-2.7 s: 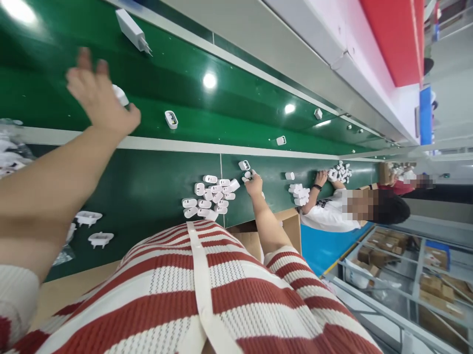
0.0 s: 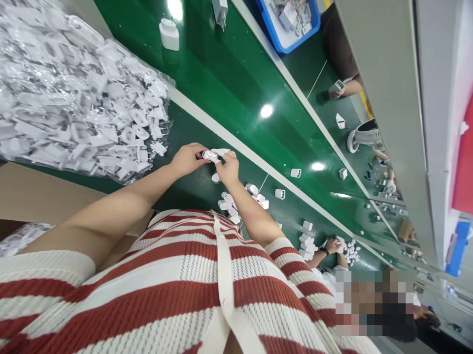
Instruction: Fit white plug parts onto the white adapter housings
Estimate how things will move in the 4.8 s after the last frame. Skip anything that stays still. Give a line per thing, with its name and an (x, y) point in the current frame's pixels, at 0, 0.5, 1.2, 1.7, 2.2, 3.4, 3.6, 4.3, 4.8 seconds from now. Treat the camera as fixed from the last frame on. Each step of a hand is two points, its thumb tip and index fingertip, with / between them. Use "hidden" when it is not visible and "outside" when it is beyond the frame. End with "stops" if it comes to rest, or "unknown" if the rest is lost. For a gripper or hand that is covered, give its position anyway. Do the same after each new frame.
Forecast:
white adapter housing: (203, 155) (204, 155) (213, 155) (228, 93) (132, 5) stops
white two-pin plug part: (212, 155) (211, 155) (212, 153) (228, 89) outside stops
white adapter housing: hidden hidden hidden hidden (242, 189) (262, 187) (275, 200) (243, 164) (185, 160)
green circuit board with white pad: hidden hidden hidden hidden (262, 199) (272, 195) (279, 208) hidden hidden
white adapter housing: (296, 173) (296, 173) (296, 173) (296, 173) (296, 173) (296, 173) (296, 173) (244, 124) (209, 150)
left hand: (212, 161)/(210, 154) (212, 160)/(211, 153) (209, 159)/(212, 151) (231, 98)/(218, 93) (239, 197)/(246, 187) (247, 198)/(260, 174) (251, 208)/(270, 184) (226, 177)/(233, 144) (192, 179)/(196, 141)
right hand: (217, 158)/(210, 151) (219, 159)/(211, 156) (218, 159)/(215, 157) (215, 181)/(216, 169) (261, 193)/(260, 196) (268, 209)/(277, 188) (267, 223)/(290, 200) (224, 130)/(226, 123) (210, 148)/(209, 141)

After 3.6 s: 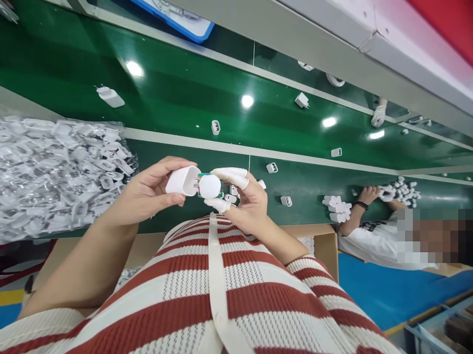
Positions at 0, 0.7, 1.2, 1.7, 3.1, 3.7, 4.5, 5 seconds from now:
white adapter housing: (182, 181) (152, 168) (131, 178) (135, 168) (139, 201) (191, 149) (206, 167) (189, 165)
green circuit board with white pad: (210, 186) hidden hidden (188, 163) (176, 204) (196, 146) hidden hidden
white adapter housing: (216, 127) (197, 125) (176, 164) (185, 165) (185, 165) (185, 165) (185, 165) (190, 163)
white adapter housing: (336, 152) (336, 152) (336, 152) (336, 152) (336, 152) (336, 152) (336, 152) (274, 135)
left hand: (187, 199)/(193, 168) (145, 182)/(135, 150) (109, 198)/(101, 165) (133, 191)/(107, 149) (168, 232)/(149, 178) (190, 163)/(177, 137) (176, 172)/(173, 161) (199, 173)/(195, 152)
right hand: (209, 205)/(214, 173) (183, 140)/(183, 133) (179, 161)/(174, 156) (188, 175)/(186, 158) (192, 212)/(167, 190) (196, 157)/(192, 139) (209, 171)/(203, 160) (272, 146)/(278, 145)

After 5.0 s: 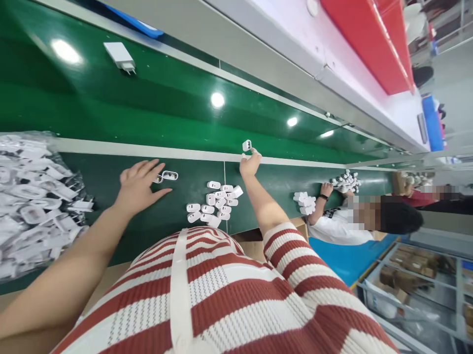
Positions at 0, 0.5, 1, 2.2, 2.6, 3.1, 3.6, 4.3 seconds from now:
white adapter housing: (157, 179) hidden hidden (125, 190) stops
white adapter housing: (247, 147) (211, 158) (162, 182) stops
white adapter housing: (246, 177) (246, 177) (246, 177) (246, 177) (246, 177) (182, 173) stops
white two-pin plug part: hidden hidden hidden hidden (153, 203) (181, 181) (184, 176) (178, 174)
left hand: (169, 189)/(162, 165) (161, 182)/(160, 175) (163, 184)/(162, 175) (96, 209)/(102, 208) (156, 194)/(162, 184) (173, 178)/(177, 175) (188, 176)/(189, 170) (187, 176)/(184, 172)
right hand: (246, 154)/(252, 152) (214, 161)/(210, 156) (185, 178)/(179, 170) (194, 184)/(190, 171) (165, 193)/(167, 187) (192, 180)/(192, 174) (201, 175)/(195, 168) (199, 174)/(194, 174)

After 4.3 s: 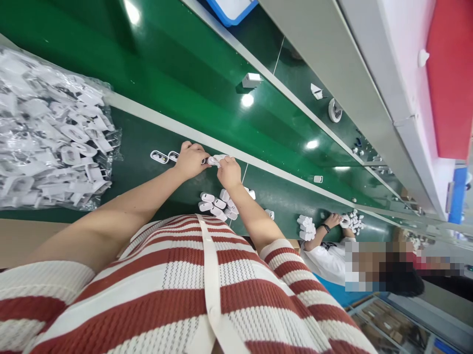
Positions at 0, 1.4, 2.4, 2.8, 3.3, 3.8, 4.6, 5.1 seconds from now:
white adapter housing: (192, 162) (192, 162) (196, 158) (197, 157) (164, 96) (147, 92) (130, 78) (98, 59)
white adapter housing: (209, 160) (134, 70) outside outside outside outside outside hidden
white two-pin plug part: (214, 160) (140, 70) (63, 26) (63, 26) (63, 26) (63, 26) hidden hidden
white two-pin plug part: hidden (125, 197) (203, 158) (201, 157) (164, 92) (142, 84) hidden hidden
white two-pin plug part: hidden hidden hidden hidden hidden (137, 185) (208, 172) (205, 170)
left hand: (210, 164)/(209, 159) (173, 90)/(149, 71) (202, 160)/(199, 156) (200, 161)/(202, 158) (168, 101)/(161, 91) (164, 129)/(164, 110) (156, 83)/(129, 70) unknown
right hand: (223, 166)/(217, 164) (131, 212)/(125, 208) (213, 162)/(207, 163) (209, 162)/(204, 161) (147, 199)/(138, 197) (139, 191)/(138, 194) (205, 173)/(209, 168) (200, 170)/(204, 164)

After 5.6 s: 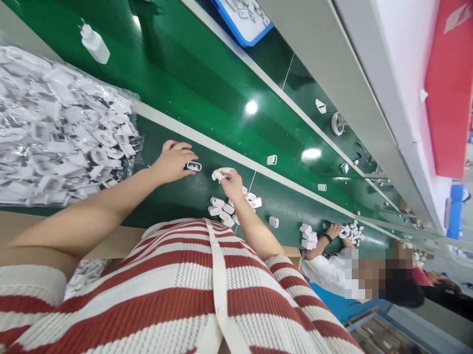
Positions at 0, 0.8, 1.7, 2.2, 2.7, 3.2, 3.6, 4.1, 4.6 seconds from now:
white adapter housing: (194, 166) (193, 166) (150, 80) (160, 90) (195, 175) (198, 171) (153, 84) (129, 66) (129, 66)
white adapter housing: (271, 159) (271, 159) (271, 159) (271, 159) (271, 159) (271, 159) (271, 159) (203, 118) (211, 161)
white two-pin plug part: (220, 175) (194, 165) (146, 74) (147, 74) (193, 170) (198, 166) (150, 77) (122, 58) (122, 58)
white two-pin plug part: (150, 173) (150, 173) (148, 172) (172, 188) (179, 201) (179, 201) (176, 195) (223, 166) (226, 163)
left hand: (198, 167)/(200, 158) (196, 167)/(194, 163) (159, 84)/(143, 74) (168, 96)/(157, 88) (195, 183)/(199, 176) (202, 174)/(200, 172) (160, 92)/(149, 81) (201, 122)/(210, 120) (209, 168)/(210, 164)
right hand: (216, 174)/(216, 171) (203, 168)/(196, 167) (151, 179)/(143, 172) (175, 195)/(168, 191) (203, 179)/(202, 165) (206, 176)/(206, 169) (181, 206)/(171, 197) (221, 171)/(220, 161) (224, 162)/(226, 160)

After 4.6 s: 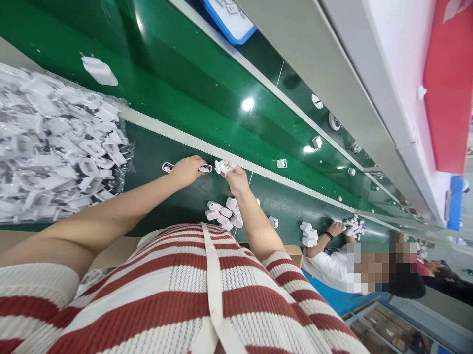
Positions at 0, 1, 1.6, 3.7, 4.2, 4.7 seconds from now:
white adapter housing: (205, 168) (199, 167) (198, 168) (61, 33) stops
white adapter housing: (282, 163) (282, 163) (282, 163) (282, 163) (282, 163) (212, 128)
white two-pin plug part: (221, 167) (206, 167) (203, 168) (58, 24) stops
white two-pin plug part: hidden hidden hidden hidden (170, 189) (217, 182)
left hand: (205, 172)/(206, 168) (204, 171)/(205, 167) (205, 172)/(205, 167) (14, 148)/outside (40, 136)/outside (205, 128)/(213, 123)
right hand: (220, 165)/(222, 163) (213, 172)/(207, 171) (212, 173)/(207, 172) (107, 179)/(103, 159) (170, 198)/(163, 197) (210, 181)/(213, 179)

